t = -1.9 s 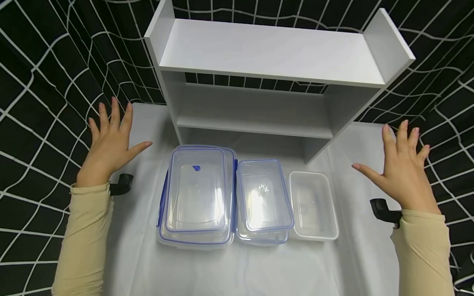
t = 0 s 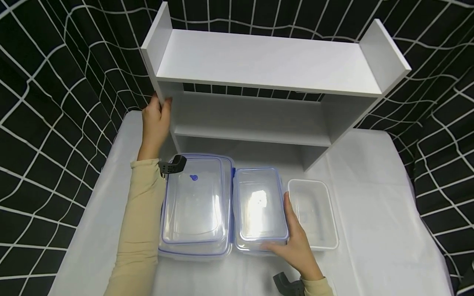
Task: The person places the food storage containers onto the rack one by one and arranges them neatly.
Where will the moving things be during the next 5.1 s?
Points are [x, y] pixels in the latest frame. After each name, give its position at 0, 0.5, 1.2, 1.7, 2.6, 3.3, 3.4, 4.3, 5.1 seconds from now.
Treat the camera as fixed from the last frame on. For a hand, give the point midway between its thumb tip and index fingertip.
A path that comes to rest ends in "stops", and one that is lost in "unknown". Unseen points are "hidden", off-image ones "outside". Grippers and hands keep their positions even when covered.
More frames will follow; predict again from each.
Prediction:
deep clear container with blue-rimmed lid: [261, 206] [259, 204] [258, 204] [260, 199] [266, 175] [267, 155] [268, 151] [256, 93] [237, 64]
right hand: [280, 212] [278, 213] [277, 214] [279, 211] [289, 192] [289, 180] [290, 176] [282, 125] [266, 88]

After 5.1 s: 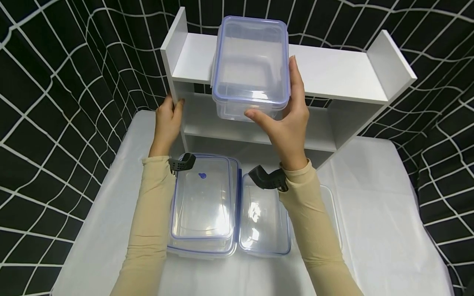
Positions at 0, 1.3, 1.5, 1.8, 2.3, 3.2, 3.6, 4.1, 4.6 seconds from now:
deep clear container with blue-rimmed lid: [251, 67] [240, 58] [240, 58] [236, 53] [218, 44] [208, 38] stops
right hand: [278, 91] [276, 83] [277, 87] [270, 81] [252, 69] [244, 69] [264, 108] [294, 160] [307, 183]

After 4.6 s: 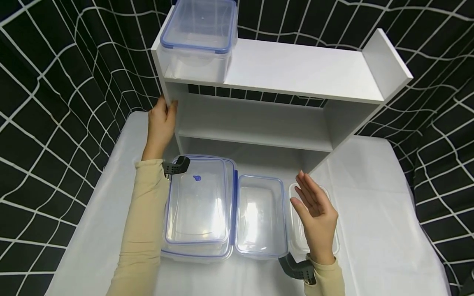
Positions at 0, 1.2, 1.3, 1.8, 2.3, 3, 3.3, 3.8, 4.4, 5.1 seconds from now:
right hand: [303, 184] [336, 214] [339, 216] [348, 226] [337, 223] [334, 222] [334, 222] [333, 224] [325, 230] [325, 226]

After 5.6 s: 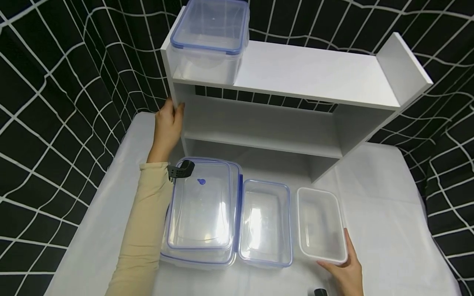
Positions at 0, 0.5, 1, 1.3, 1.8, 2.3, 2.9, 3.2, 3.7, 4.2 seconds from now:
clear container with white-rimmed lid: [321, 224] [322, 221] [322, 221] [322, 220] [325, 220] [320, 220] [319, 219] [319, 218] [320, 216] [326, 213]
right hand: [333, 236] [335, 233] [335, 233] [336, 233] [339, 233] [334, 234] [331, 230] [331, 230] [332, 230] [339, 228]

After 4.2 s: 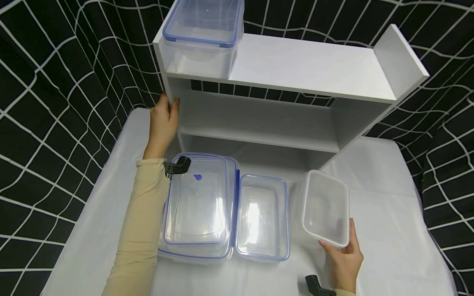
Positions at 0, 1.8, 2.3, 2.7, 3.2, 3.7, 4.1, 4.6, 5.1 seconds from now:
clear container with white-rimmed lid: [324, 208] [357, 186] [358, 166] [359, 147] [361, 119] [343, 82] [325, 64] [320, 63] [319, 61]
right hand: [336, 222] [368, 213] unknown

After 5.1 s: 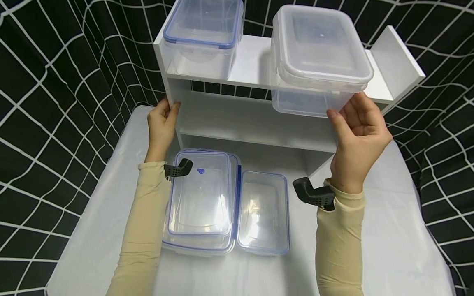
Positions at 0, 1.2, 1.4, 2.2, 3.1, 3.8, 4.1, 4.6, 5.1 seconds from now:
clear container with white-rimmed lid: [319, 58] [304, 43] [301, 41] [297, 43] stops
right hand: [341, 104] [326, 90] [324, 87] [320, 93] [319, 152] [315, 189] [309, 203] [298, 217] [290, 225]

